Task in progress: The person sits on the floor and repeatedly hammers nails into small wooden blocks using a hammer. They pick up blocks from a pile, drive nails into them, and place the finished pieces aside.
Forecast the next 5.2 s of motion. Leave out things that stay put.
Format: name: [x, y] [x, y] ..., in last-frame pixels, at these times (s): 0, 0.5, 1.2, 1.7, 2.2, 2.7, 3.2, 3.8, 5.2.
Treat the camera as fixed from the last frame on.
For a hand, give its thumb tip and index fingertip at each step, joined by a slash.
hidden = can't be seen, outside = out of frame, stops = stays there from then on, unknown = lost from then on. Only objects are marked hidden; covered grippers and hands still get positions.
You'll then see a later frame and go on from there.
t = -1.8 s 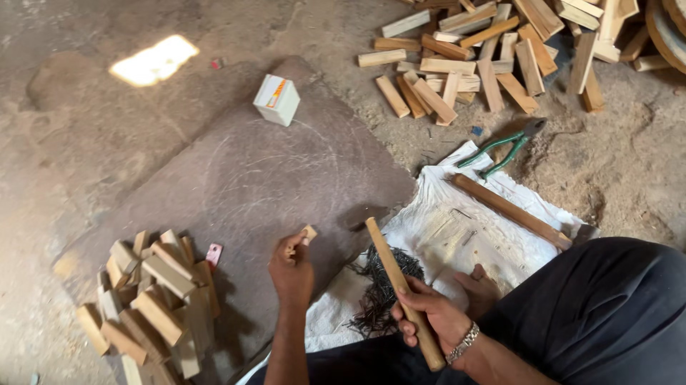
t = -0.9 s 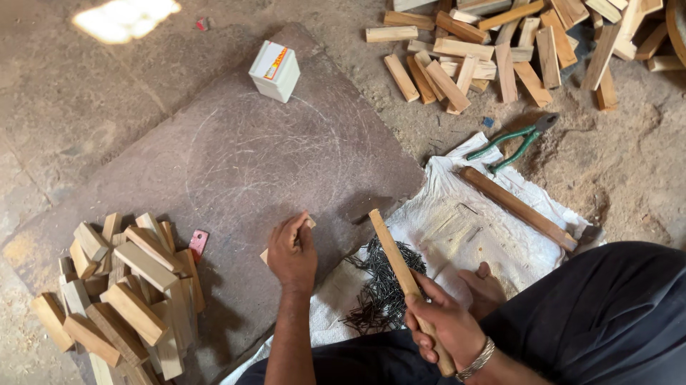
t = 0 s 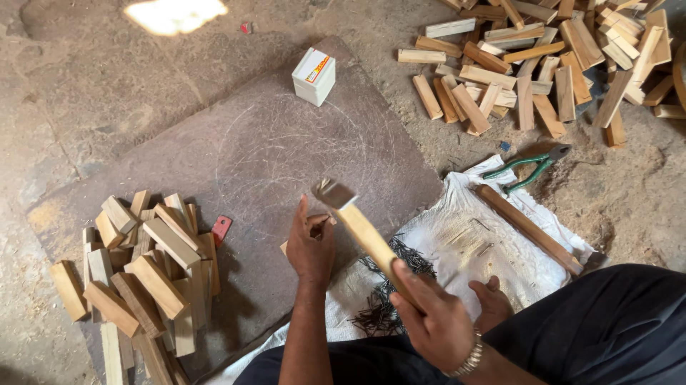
wooden-handled hammer: [373, 244] [373, 247] [400, 268] [401, 271] [383, 251] [404, 265] [403, 270] [403, 274] [387, 242]
pale wooden block: [307, 234] [310, 233] [323, 233] [320, 235] [322, 242] [322, 242] [322, 242] [322, 244] [319, 239]
left hand: [328, 223]/[301, 199] [324, 226]/[290, 196] [299, 221]/[284, 219] [316, 244]/[303, 230] [397, 311]/[390, 302] [391, 290]/[388, 292] [354, 269]/[349, 258] [327, 228]/[324, 222] [340, 228]/[312, 205]
right hand: [394, 295]/[396, 256] [391, 292]/[395, 257] [409, 312]/[416, 274] [405, 311]/[412, 269] [391, 291]/[398, 248] [414, 308]/[421, 266] [407, 312]/[415, 268] [410, 318]/[417, 280] [409, 301]/[415, 264]

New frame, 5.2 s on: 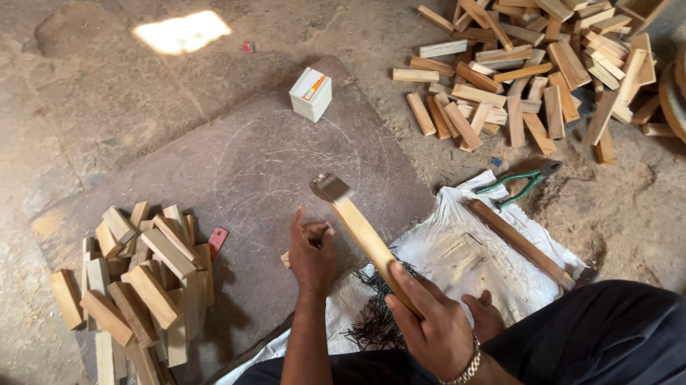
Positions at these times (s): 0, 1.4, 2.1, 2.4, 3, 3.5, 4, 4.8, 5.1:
wooden-handled hammer: [373, 246] [383, 272] [377, 270] [375, 267] [382, 268] [362, 254] [393, 268] [388, 275] [389, 278]
pale wooden block: [308, 244] [320, 203] [476, 131] stops
brown wooden block: [176, 238] [176, 238] [166, 229] [157, 240] [308, 241] [294, 246] stops
left hand: [329, 234]/[302, 210] [325, 218]/[287, 197] [187, 248]/[145, 242] [181, 252]/[170, 258] [292, 248]/[291, 240] [387, 309]/[386, 303] [366, 314]/[369, 310] [304, 246]/[306, 243] [303, 230]/[303, 225]
right hand: [393, 304]/[399, 268] [382, 302]/[387, 276] [375, 301]/[380, 274] [376, 297]/[378, 269] [386, 311]/[395, 276] [375, 294]/[379, 255] [403, 315]/[407, 272] [394, 316]/[399, 277] [394, 320]/[400, 282]

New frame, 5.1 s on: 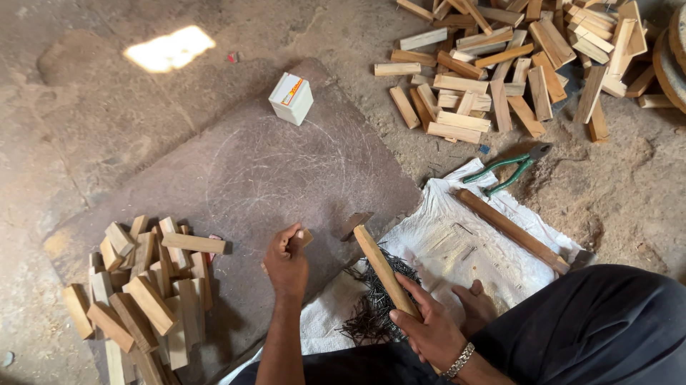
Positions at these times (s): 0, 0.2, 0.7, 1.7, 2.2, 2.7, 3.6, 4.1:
wooden-handled hammer: [386, 274] [388, 275] [389, 275] [351, 255] [357, 260] [373, 273] [375, 263] [366, 263]
brown wooden block: [288, 250] [287, 252] [287, 254] [286, 252] [287, 252] [285, 235] [299, 240] [289, 255]
left hand: [299, 232]/[299, 228] [303, 234]/[304, 228] [311, 234]/[310, 227] [315, 234]/[286, 213] [308, 241]/[276, 213] [297, 236]/[280, 218] [321, 258]/[309, 248] [380, 297]/[378, 293]
right hand: [392, 316]/[398, 277] [395, 317]/[402, 279] [395, 313]/[402, 270] [370, 295]/[364, 256] [381, 309]/[377, 268] [385, 313]/[385, 269] [387, 304]/[390, 261] [383, 304]/[382, 259]

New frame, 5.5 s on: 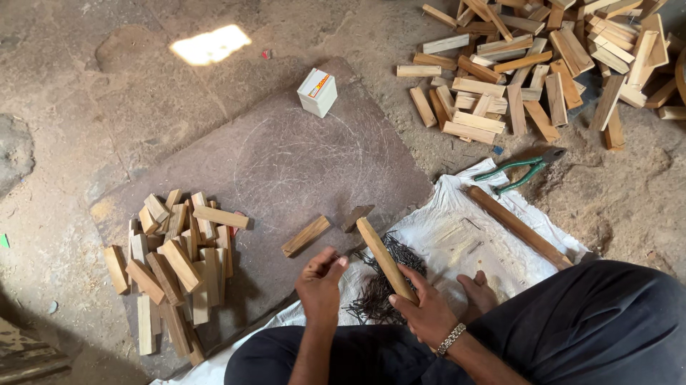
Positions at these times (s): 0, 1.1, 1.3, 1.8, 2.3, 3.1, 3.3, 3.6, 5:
wooden-handled hammer: [386, 262] [386, 268] [387, 268] [383, 260] [363, 242] [366, 248] [375, 246] [395, 263] [378, 257]
brown wooden block: [305, 236] [306, 241] [307, 241] [308, 240] [310, 239] [312, 239] [312, 237] [316, 225] [454, 86]
tan wooden block: [222, 217] [222, 217] [222, 217] [222, 217] [222, 217] [222, 217] [222, 217] [222, 217] [280, 200]
left hand: [341, 260]/[337, 251] [319, 224]/[318, 219] [320, 224]/[319, 220] [327, 226]/[321, 213] [331, 224]/[310, 205] [325, 228]/[297, 204] [324, 229]/[298, 203] [319, 222]/[300, 206] [270, 205]/[258, 193]
right hand: [391, 298]/[400, 265] [389, 306]/[399, 274] [390, 306]/[400, 274] [392, 301]/[398, 259] [381, 280]/[380, 243] [388, 292]/[387, 259] [388, 291]/[390, 253] [389, 298]/[401, 266] [374, 283]/[383, 258]

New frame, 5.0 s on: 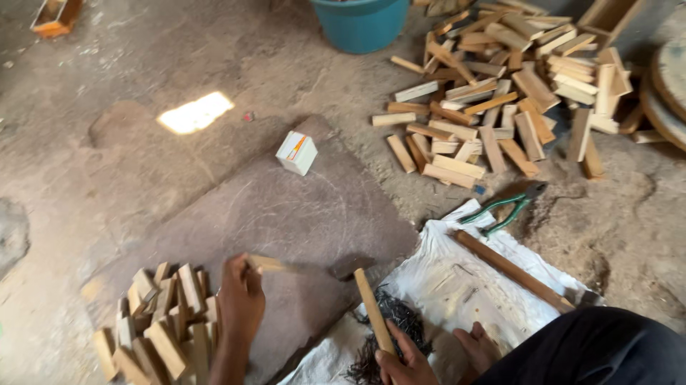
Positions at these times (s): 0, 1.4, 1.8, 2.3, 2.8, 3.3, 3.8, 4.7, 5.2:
wooden-handled hammer: [374, 312] [386, 304] [366, 289] [394, 311] [394, 318] [392, 319] [400, 323] [359, 299] [359, 288]
tan wooden block: [268, 264] [294, 295] stops
left hand: [260, 268]/[247, 257] [337, 306]/[330, 298] [390, 343]/[388, 340] [382, 334]/[382, 327] [352, 328]/[345, 314] [308, 276]/[307, 271] [314, 277]/[314, 274] [322, 279]/[302, 259] [324, 278]/[288, 259]
right hand: [371, 344]/[380, 311] [393, 346]/[396, 299] [376, 326]/[377, 284] [403, 356]/[410, 312] [396, 358]/[406, 317] [398, 362]/[407, 321] [406, 368]/[415, 326] [379, 339]/[375, 299] [385, 336]/[377, 295]

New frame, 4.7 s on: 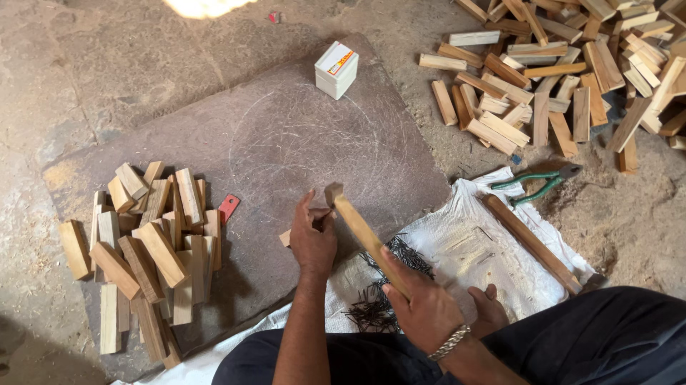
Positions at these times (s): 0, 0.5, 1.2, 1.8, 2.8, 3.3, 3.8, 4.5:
wooden-handled hammer: [371, 243] [376, 231] [393, 267] [387, 264] [379, 247] [393, 261] [387, 265] [391, 269]
left hand: [329, 217]/[311, 192] [331, 216]/[297, 188] [325, 217]/[307, 189] [293, 226]/[276, 220] [380, 286]/[376, 284] [347, 262]/[347, 258] [323, 238]/[326, 233] [319, 213]/[319, 209]
right hand: [386, 285]/[388, 246] [395, 283]/[394, 242] [403, 314]/[407, 268] [388, 307]/[397, 264] [390, 291]/[399, 248] [398, 301]/[406, 269] [390, 302]/[399, 272] [393, 310]/[399, 280]

